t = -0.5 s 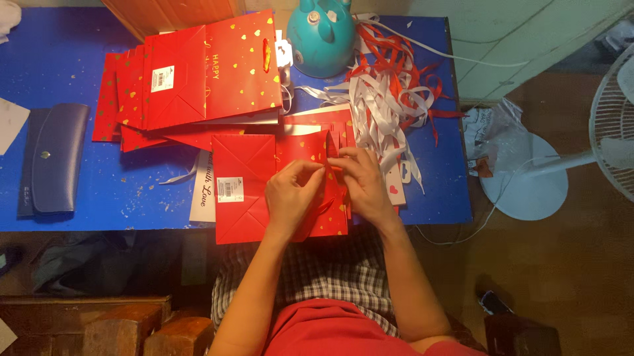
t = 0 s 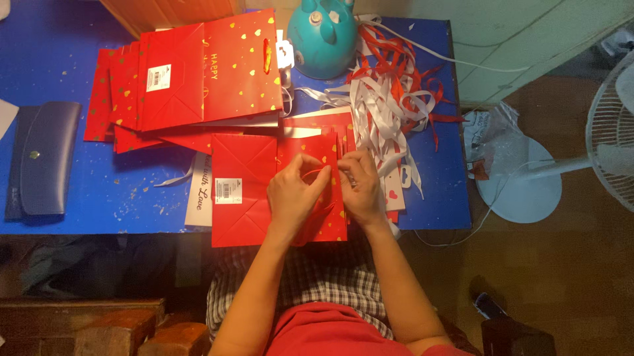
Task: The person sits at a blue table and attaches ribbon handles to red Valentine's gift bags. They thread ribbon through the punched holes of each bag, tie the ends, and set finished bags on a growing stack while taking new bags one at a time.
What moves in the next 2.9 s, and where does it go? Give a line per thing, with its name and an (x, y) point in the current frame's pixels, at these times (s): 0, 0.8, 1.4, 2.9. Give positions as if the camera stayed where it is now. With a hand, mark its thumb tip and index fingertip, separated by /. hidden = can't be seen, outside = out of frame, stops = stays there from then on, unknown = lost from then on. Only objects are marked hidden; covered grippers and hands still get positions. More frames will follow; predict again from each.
red ribbon: (323, 183) (327, 184) (326, 185) (347, 159)
left hand: (331, 166)/(317, 165) (322, 170)/(315, 174) stops
right hand: (340, 172)/(339, 165) (329, 175)/(331, 162) (331, 178)/(334, 169) (387, 152)/(385, 144)

